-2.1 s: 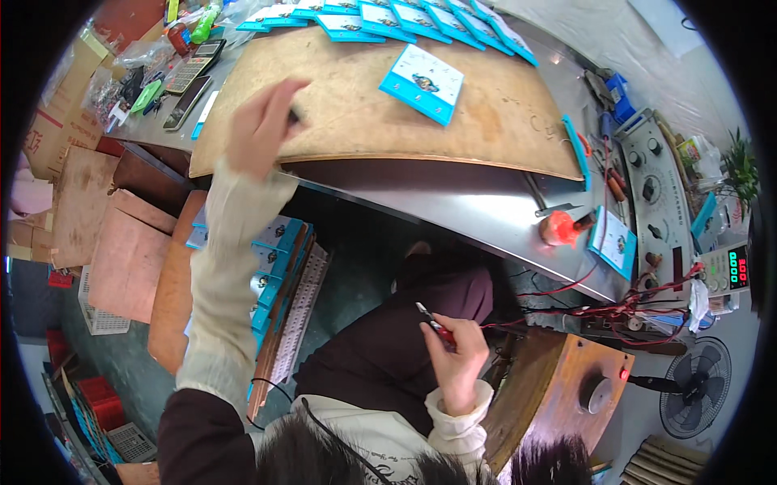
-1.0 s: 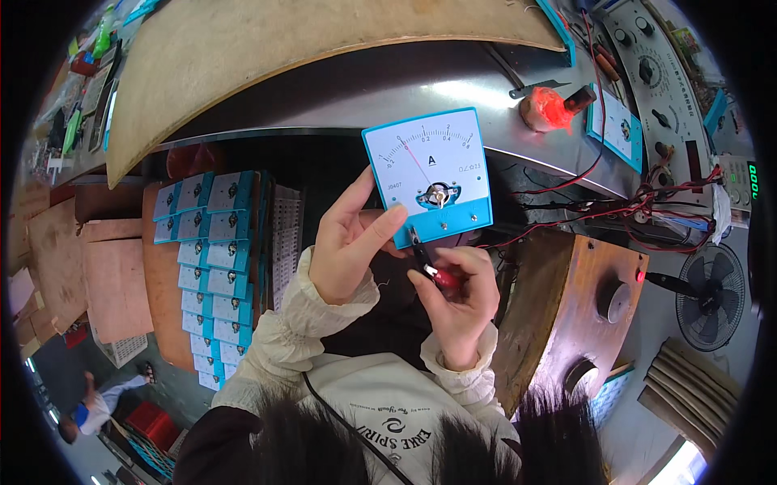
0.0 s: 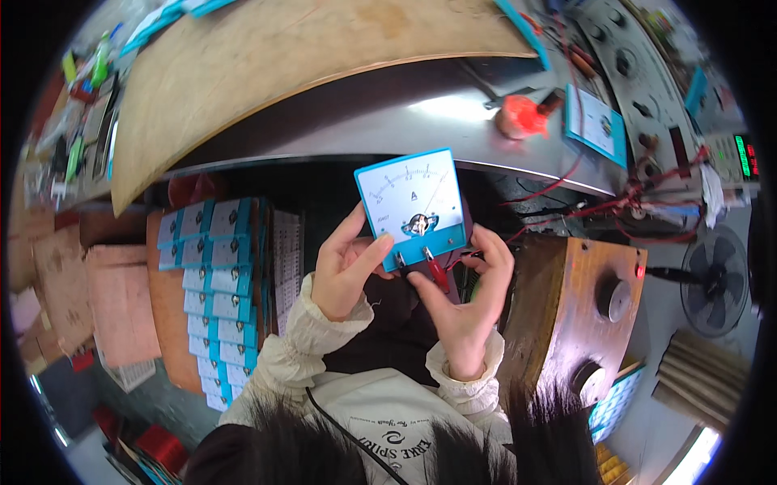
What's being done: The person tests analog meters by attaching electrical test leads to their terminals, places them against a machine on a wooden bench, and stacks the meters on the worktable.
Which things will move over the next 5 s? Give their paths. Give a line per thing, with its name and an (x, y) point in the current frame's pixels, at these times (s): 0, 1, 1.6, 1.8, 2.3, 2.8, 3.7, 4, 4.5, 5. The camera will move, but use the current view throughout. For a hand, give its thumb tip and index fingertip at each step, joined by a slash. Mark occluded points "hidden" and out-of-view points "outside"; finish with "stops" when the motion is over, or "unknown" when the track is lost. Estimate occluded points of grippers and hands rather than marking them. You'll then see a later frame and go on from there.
blue and white analog ammeter: (412, 209) (595, 384) (601, 387) (589, 322) (392, 215) (425, 226) (620, 292) (630, 299) (496, 244) (396, 220)
red alligator clip test lead: (437, 272) hidden hidden hidden (413, 276) (436, 287) hidden hidden hidden (415, 280)
black alligator clip test lead: (404, 270) hidden hidden hidden (385, 282) (408, 289) hidden hidden hidden (386, 290)
small black cylindrical tool: hidden (470, 292) (466, 290) (462, 286) hidden hidden (454, 279) (433, 269) (433, 273) hidden
left hand: (389, 243)/(374, 194) (464, 296)/(481, 274) (463, 300)/(478, 275) (462, 295)/(477, 272) (372, 255)/(366, 214) (404, 258)/(399, 218) (450, 292)/(462, 252) (429, 280)/(441, 254) (435, 285)/(439, 252) (376, 260)/(364, 216)
right hand: (415, 276)/(484, 229) (586, 372)/(595, 402) (596, 372)/(603, 389) (562, 317)/(602, 337) (396, 282)/(413, 262) (424, 292)/(436, 284) (603, 281)/(633, 314) (616, 288)/(634, 321) (454, 273)/(531, 251) (408, 289)/(416, 281)

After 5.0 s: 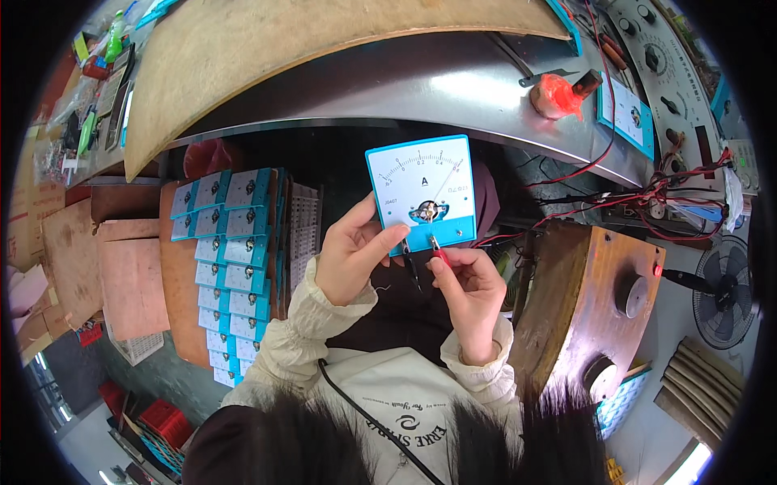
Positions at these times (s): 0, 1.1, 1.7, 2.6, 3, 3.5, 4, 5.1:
blue and white analog ammeter: (422, 194) (432, 194) (172, 263) (180, 245) stops
blue and white analog ammeter: hidden hidden outside outside outside (184, 76) (135, 118) (454, 176)
blue and white analog ammeter: hidden hidden hidden outside outside (220, 25) stops
red alligator clip test lead: (441, 256) (510, 294) (473, 248) (480, 248) (490, 280) (490, 256) (431, 258) (498, 256)
black alligator clip test lead: (410, 264) hidden hidden (463, 233) (481, 269) (477, 244) (417, 248) (448, 249)
small black cylindrical tool: hidden hidden hidden hidden outside (157, 47) hidden hidden
left hand: (402, 232)/(391, 186) (409, 231)/(406, 201) (188, 272)/(179, 265) (148, 85)/(129, 58) outside (191, 77)/(181, 38) (142, 148)/(140, 143) (420, 209)/(421, 171)
right hand: (433, 264)/(441, 256) (497, 293)/(503, 286) (457, 248)/(466, 242) (466, 241)/(475, 235) (479, 274)/(488, 271) (479, 250)/(489, 246) (419, 253)/(429, 244) (483, 259)/(503, 252)

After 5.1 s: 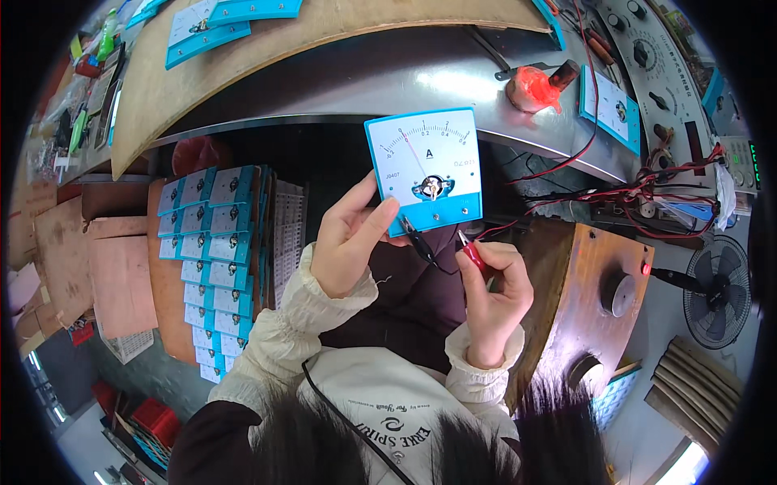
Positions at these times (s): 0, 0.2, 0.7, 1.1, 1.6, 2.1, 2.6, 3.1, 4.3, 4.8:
blue and white analog ammeter: (425, 171) (424, 170) (427, 177) (594, 322) (606, 371) (604, 372) (605, 371) (638, 303) (399, 197) (425, 207)
red alligator clip test lead: (472, 252) (447, 236) (446, 244) hidden hidden hidden hidden hidden (416, 259) (436, 268)
black alligator clip test lead: (420, 245) (420, 244) (413, 241) hidden hidden hidden hidden hidden (378, 264) (399, 269)
small black cylindrical tool: hidden hidden hidden (464, 289) (464, 277) (464, 280) (462, 282) (430, 266) hidden hidden
left hand: (390, 204)/(394, 166) (388, 203)/(394, 166) (395, 212)/(398, 175) (454, 293)/(475, 257) (458, 277)/(474, 259) (459, 280)/(475, 263) (457, 283)/(474, 267) (424, 271)/(441, 249) (375, 231)/(369, 183) (398, 239)/(399, 198)
right hand: (458, 255)/(477, 248) (441, 243)/(456, 240) (428, 243)/(492, 206) (561, 318)/(599, 342) (592, 354)/(599, 390) (591, 355)/(597, 392) (591, 353)/(600, 389) (621, 288)/(634, 322) (410, 265)/(418, 257) (419, 270)/(483, 242)

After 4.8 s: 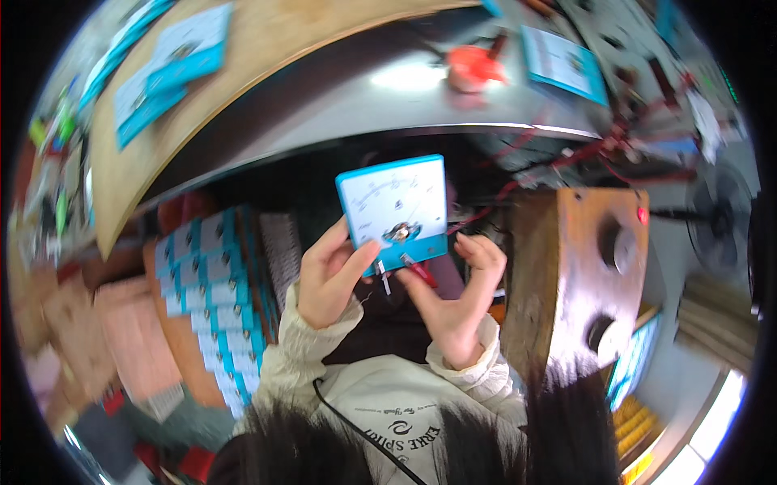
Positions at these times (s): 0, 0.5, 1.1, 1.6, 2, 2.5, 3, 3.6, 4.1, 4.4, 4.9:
blue and white analog ammeter: (395, 215) (524, 255) (607, 287) (361, 200) (361, 202) (367, 206) (359, 202) (370, 204) (364, 211) (353, 213) (321, 213)
red alligator clip test lead: (420, 272) hidden hidden (392, 259) (401, 259) (399, 264) (398, 260) (403, 262) (394, 271) (386, 270) (366, 266)
black alligator clip test lead: (385, 280) hidden hidden (359, 274) (358, 275) (358, 279) (357, 274) (364, 277) (353, 285) (345, 285) (327, 285)
small black cylindrical tool: hidden (460, 283) (443, 269) hidden hidden hidden hidden hidden hidden hidden hidden
left hand: (376, 252)/(369, 211) (452, 305)/(467, 262) (447, 286)/(455, 251) (341, 245)/(331, 205) (341, 245)/(338, 207) (341, 244)/(343, 207) (334, 239)/(337, 208) (345, 243)/(344, 205) (337, 251)/(338, 211) (326, 251)/(327, 213) (303, 254)/(302, 218)
right hand: (405, 276)/(461, 235) (603, 312)/(637, 338) (571, 285)/(611, 295) (384, 269)/(401, 245) (393, 269)/(398, 256) (393, 272)/(401, 259) (392, 267)/(400, 253) (397, 269)/(408, 254) (389, 279)/(397, 265) (380, 278)/(389, 263) (362, 271)/(370, 258)

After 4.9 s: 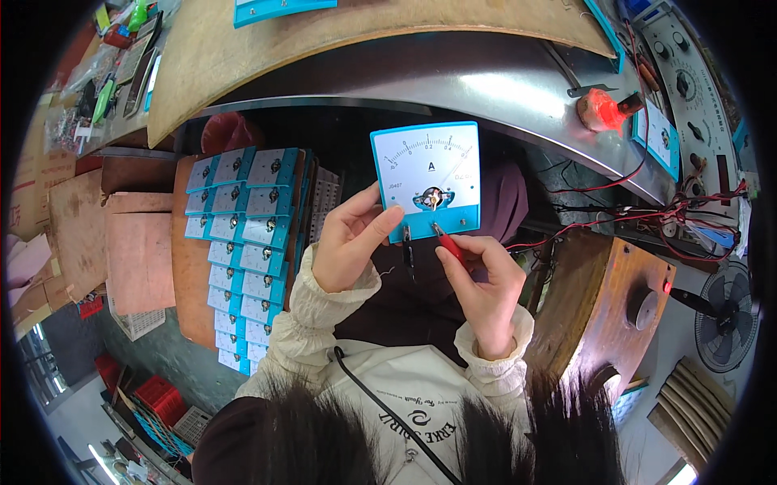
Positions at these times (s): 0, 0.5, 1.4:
blue and white analog ammeter: (427, 181) (464, 187) (174, 259)
red alligator clip test lead: (449, 247) (480, 258) (467, 251)
black alligator clip test lead: (408, 253) (441, 256) hidden
left hand: (399, 215)/(401, 179) (436, 218)/(438, 185) (190, 268)/(182, 267)
right hand: (443, 251)/(456, 241) (473, 261)/(490, 252) (451, 251)/(455, 234)

